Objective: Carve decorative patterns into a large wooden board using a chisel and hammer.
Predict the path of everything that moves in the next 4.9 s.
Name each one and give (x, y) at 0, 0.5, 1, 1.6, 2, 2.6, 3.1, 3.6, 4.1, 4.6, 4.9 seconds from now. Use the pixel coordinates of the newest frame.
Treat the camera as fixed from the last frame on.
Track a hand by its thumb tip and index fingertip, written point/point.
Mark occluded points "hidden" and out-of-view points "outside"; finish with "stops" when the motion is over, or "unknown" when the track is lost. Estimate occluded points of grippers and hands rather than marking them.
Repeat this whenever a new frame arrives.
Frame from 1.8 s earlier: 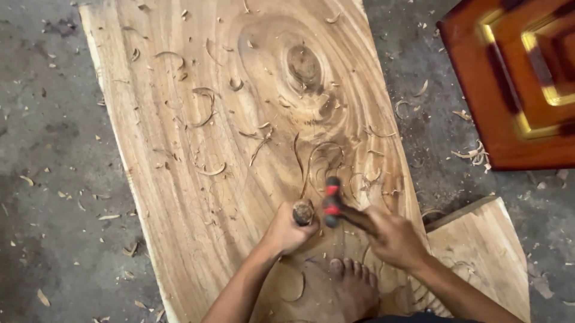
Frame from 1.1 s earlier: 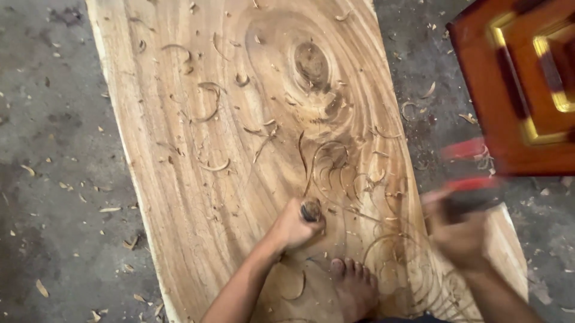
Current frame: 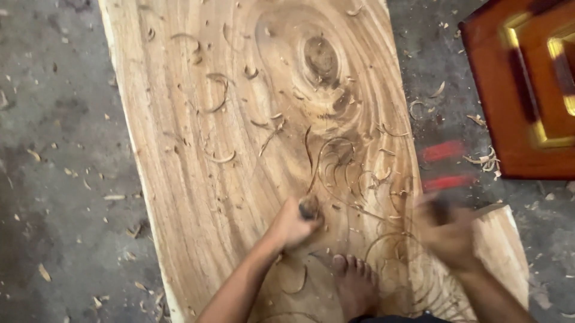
ball-peen hammer with red and black head and wooden handle: (442, 190) (388, 206) (355, 215) (380, 213) (334, 226) (337, 231) (368, 217) (402, 288) (355, 316) outside outside
dark steel carving chisel with worn wooden handle: (306, 212) (296, 215) (298, 221) (301, 226) (305, 222) (304, 235) (291, 247) (306, 179) (299, 172) (238, 165) (171, 187)
left hand: (322, 220)/(316, 220) (311, 223)/(308, 223) (314, 229)/(311, 226) (313, 235)/(310, 234) (316, 234)/(314, 232) (317, 245)/(317, 240) (308, 263)/(307, 249) (350, 186)/(349, 181) (326, 199)/(328, 189) (284, 183)/(280, 172) (234, 196)/(227, 186)
right hand: (424, 209)/(420, 203) (395, 221)/(393, 211) (372, 231)/(368, 214) (387, 228)/(382, 219) (349, 249)/(352, 232) (352, 250)/(352, 229) (378, 244)/(385, 234) (444, 311)/(444, 291) outside outside/(350, 319) outside

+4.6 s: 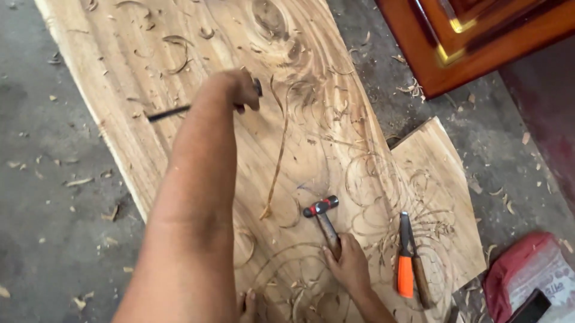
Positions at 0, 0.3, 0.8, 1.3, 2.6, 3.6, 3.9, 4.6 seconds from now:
ball-peen hammer with red and black head and wooden handle: (328, 229) (322, 267) (322, 267) (311, 224) hidden (331, 93) (369, 93) (309, 105)
dark steel carving chisel with worn wooden handle: (207, 102) (145, 110) (168, 63) (193, 175) (260, 116) (249, 129) (256, 124) (246, 132)
left hand: (254, 112)/(247, 107) (213, 114)/(203, 110) (225, 108)/(218, 90) (248, 171)/(232, 168) (279, 101)/(277, 100) (263, 117)/(262, 118) (270, 117)/(266, 118) (260, 122)/(262, 118)
right hand: (326, 249)/(337, 236) (361, 273)/(356, 256) (287, 261)/(284, 247) (313, 245)/(303, 221) unknown

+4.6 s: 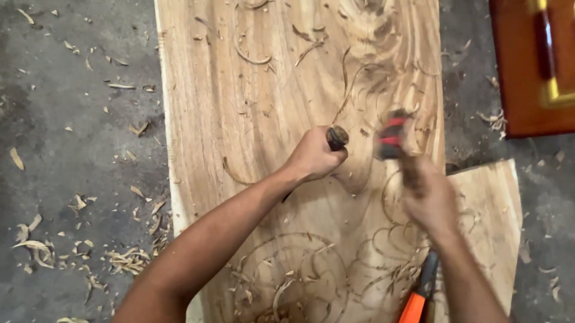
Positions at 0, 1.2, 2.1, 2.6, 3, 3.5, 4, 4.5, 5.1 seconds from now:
ball-peen hammer with red and black head and wooden handle: (402, 157) (506, 195) (396, 168) (372, 170) (402, 185) (491, 168) (500, 200) (499, 194) (490, 191)
dark steel carving chisel with worn wooden handle: (321, 156) (324, 170) (317, 170) (301, 172) (309, 170) (307, 169) (304, 172) (302, 174) (301, 177)
left hand: (342, 153)/(344, 148) (344, 165)/(345, 161) (337, 163)/(338, 159) (323, 170)/(322, 165) (327, 171)/(326, 168) (325, 167)/(326, 161) (321, 172)/(318, 170) (320, 171)/(318, 167) (319, 176)/(319, 170)
right hand: (407, 181)/(404, 175) (478, 165)/(485, 165) (406, 194)/(404, 180) (380, 192)/(381, 180) (406, 192)/(404, 186) (515, 159)/(503, 172) (507, 169)/(495, 179) (464, 167)/(466, 173) (481, 163)/(487, 166)

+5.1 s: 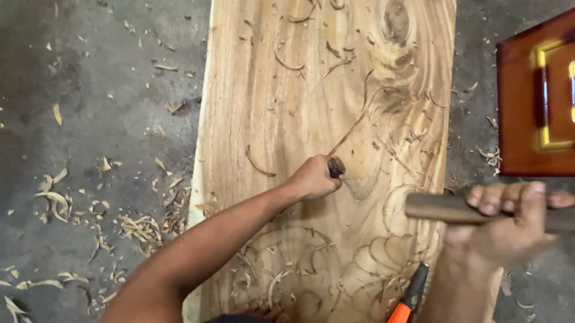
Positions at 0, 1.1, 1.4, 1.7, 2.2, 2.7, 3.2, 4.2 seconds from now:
ball-peen hammer with red and black head and wooden handle: (503, 214) (516, 213) (408, 196) (467, 199) (481, 206) (506, 208) (470, 205) (353, 215)
dark steel carving chisel with worn wooden handle: (319, 179) (319, 186) (313, 186) (317, 191) (314, 193) (316, 195) (307, 198) (302, 210)
left hand: (337, 181)/(337, 176) (336, 186)/(333, 186) (330, 189)/(329, 190) (333, 194)/(330, 193) (331, 194)/(328, 195) (332, 197)/(327, 197) (324, 200)/(320, 200) (314, 213)/(315, 212)
right hand: (499, 186)/(505, 189) (458, 189)/(471, 188) (398, 215)/(402, 208) (456, 194)/(465, 195) (416, 203)/(423, 194) (423, 200)/(432, 203) (387, 210)/(392, 210) (354, 239)/(354, 219)

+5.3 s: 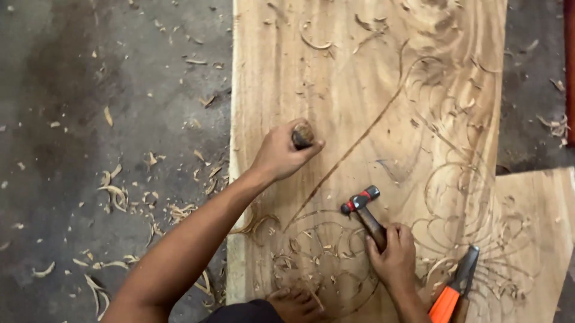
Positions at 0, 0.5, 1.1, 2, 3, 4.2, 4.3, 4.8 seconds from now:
ball-peen hammer with red and black head and wooden handle: (369, 222) (363, 236) (363, 236) (363, 236) (392, 236) (378, 222) (393, 224) (386, 234)
dark steel carving chisel with worn wooden handle: (295, 144) (274, 139) (274, 141) (273, 147) (335, 202) (338, 217) (337, 216) (300, 198)
left hand: (323, 144)/(306, 146) (298, 139)/(285, 136) (290, 145)/(282, 129) (288, 155)/(285, 143) (373, 202)/(359, 199) (350, 223)/(351, 219) (349, 222)/(350, 218) (332, 186)/(327, 191)
right hand: (369, 237)/(382, 223) (274, 266)/(266, 248) (275, 240)/(260, 217) (387, 219)/(390, 202) (376, 246)/(385, 236) (383, 239)/(387, 221) (384, 241)/(388, 225) (373, 247)/(380, 237)

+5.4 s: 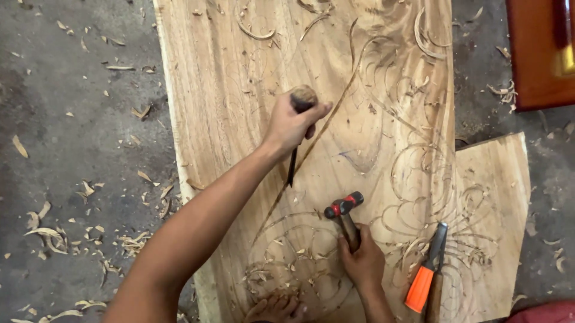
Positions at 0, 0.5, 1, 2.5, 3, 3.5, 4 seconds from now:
ball-peen hammer with red and black head and wooden handle: (349, 226) (348, 225) (450, 119) (398, 64) (425, 54) (366, 94) (353, 127)
dark steel carving chisel with worn wooden handle: (297, 130) (308, 128) (312, 131) (300, 136) (303, 142) (307, 144) (313, 156)
left hand: (328, 106)/(315, 115) (343, 106)/(329, 114) (342, 110)/(332, 112) (320, 113)/(316, 123) (321, 117)/(313, 128) (328, 128)/(323, 134) (337, 136)/(335, 137)
right hand: (340, 236)/(352, 229) (340, 235)/(353, 228) (418, 113)/(431, 102) (373, 95)/(375, 95) (375, 79)/(378, 68) (375, 112)/(379, 109) (380, 149)/(373, 139)

